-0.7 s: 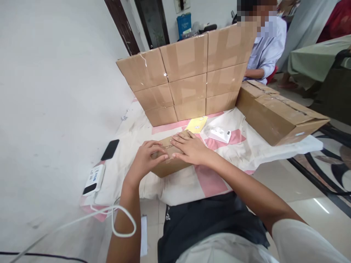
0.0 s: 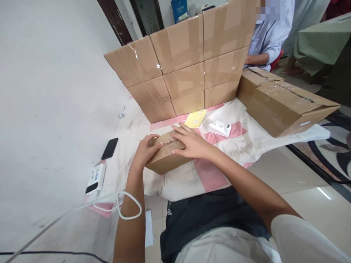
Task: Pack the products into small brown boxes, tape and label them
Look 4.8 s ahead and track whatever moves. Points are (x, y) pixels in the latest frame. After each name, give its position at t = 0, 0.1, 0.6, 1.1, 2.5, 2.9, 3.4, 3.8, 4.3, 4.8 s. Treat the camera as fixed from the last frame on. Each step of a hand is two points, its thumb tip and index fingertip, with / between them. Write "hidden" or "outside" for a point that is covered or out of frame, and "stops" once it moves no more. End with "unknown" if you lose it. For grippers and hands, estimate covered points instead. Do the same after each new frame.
small brown cardboard box: (167, 152) (173, 150) (286, 174) (321, 134) (290, 105) stops
small brown cardboard box: hidden hidden hidden hidden hidden hidden hidden (96, 102) (135, 135) (151, 141)
colorful printed pouch: hidden hidden hidden hidden (137, 98) (124, 104) (105, 112) (87, 120) (42, 102) (120, 132)
left hand: (162, 142)/(160, 138) (162, 142)/(160, 138) (164, 145)/(162, 140) (172, 151)/(171, 145) (148, 115)/(149, 114) (148, 117)/(148, 115) (138, 118)/(138, 118) (96, 122)/(94, 126) (95, 125)/(37, 106) unknown
right hand: (174, 152)/(170, 135) (179, 153)/(174, 129) (313, 203)/(342, 183) (330, 148)/outside (135, 115)/(134, 110) (143, 97)/(145, 90) unknown

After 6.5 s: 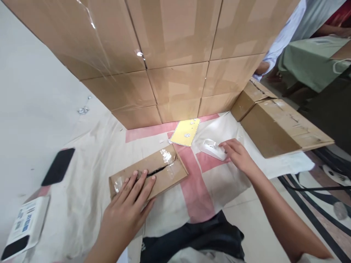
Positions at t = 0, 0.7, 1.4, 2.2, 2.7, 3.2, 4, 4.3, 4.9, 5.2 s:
left hand: (152, 196)/(155, 176) (226, 158)/(212, 135) (230, 155)/(208, 136) (227, 155)/(209, 136) (238, 162)/(231, 152) unknown
right hand: (224, 143)/(220, 149) (217, 144)/(223, 150) (218, 150)/(226, 152) (230, 157)/(235, 161) (247, 166)/(251, 174) (203, 174)/(205, 167) (150, 182)/(149, 159) (152, 181)/(150, 160) (193, 133)/(188, 131) (194, 123)/(189, 122)

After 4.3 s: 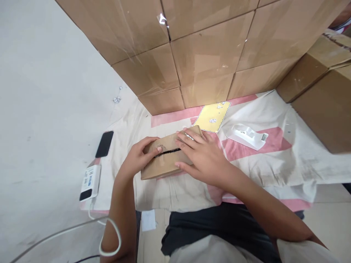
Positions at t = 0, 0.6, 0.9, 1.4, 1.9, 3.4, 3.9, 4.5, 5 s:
left hand: (163, 148)/(162, 142) (166, 155)/(161, 143) (166, 153)/(160, 143) (166, 152)/(160, 143) (164, 151)/(159, 143) (161, 150)/(160, 141) stops
right hand: (176, 163)/(174, 142) (222, 117)/(216, 116) (223, 107)/(216, 106) (224, 100)/(221, 103) (210, 140)/(207, 139) (208, 144)/(209, 148) (206, 145)/(206, 146) (209, 144)/(204, 143) (213, 150)/(211, 153)

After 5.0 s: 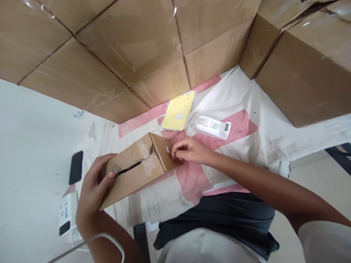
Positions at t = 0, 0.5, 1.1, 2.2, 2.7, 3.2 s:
small brown cardboard box: (139, 168) (139, 169) (140, 169) (142, 173) outside outside
right hand: (175, 153)/(173, 158) (175, 155)/(174, 158) (173, 156)/(173, 156) (175, 210)/(174, 144) outside outside

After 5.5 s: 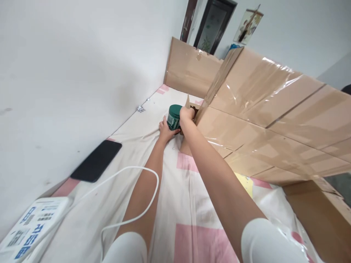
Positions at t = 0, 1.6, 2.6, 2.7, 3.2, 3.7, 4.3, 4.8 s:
green canister: (174, 117) (151, 202) (246, 203) (244, 204) (255, 206) (250, 213) (239, 223) (236, 239)
left hand: (179, 130)/(165, 117) outside/(202, 248) outside/(283, 221) outside/(281, 224) outside/(247, 257) (241, 256)/(222, 217) (237, 261)/(217, 224) (232, 259)/(223, 221)

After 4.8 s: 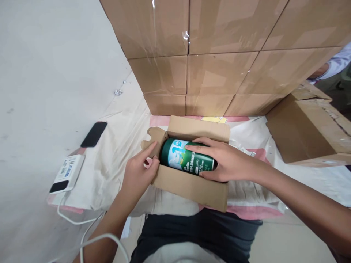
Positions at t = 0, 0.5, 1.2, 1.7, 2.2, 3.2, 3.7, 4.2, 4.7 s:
small brown cardboard box: (188, 164) (187, 160) (187, 162) (192, 159) (193, 153) (184, 155) stops
green canister: (188, 157) (184, 157) (185, 158) (180, 151) stops
left hand: (155, 157)/(157, 142) (153, 155)/(155, 141) (151, 159)/(157, 146) (164, 193)/(165, 151) (181, 169)/(185, 146) (257, 163)/(242, 140) (251, 160)/(238, 139) (247, 160)/(239, 140) (252, 164)/(236, 139)
right hand: (202, 172)/(186, 147) (197, 158)/(193, 159) (198, 165)/(213, 169) (236, 148)/(234, 134) (235, 150)/(228, 144) (241, 153)/(253, 155) (271, 165)/(302, 177) (270, 170)/(267, 177) (272, 167)/(278, 180)

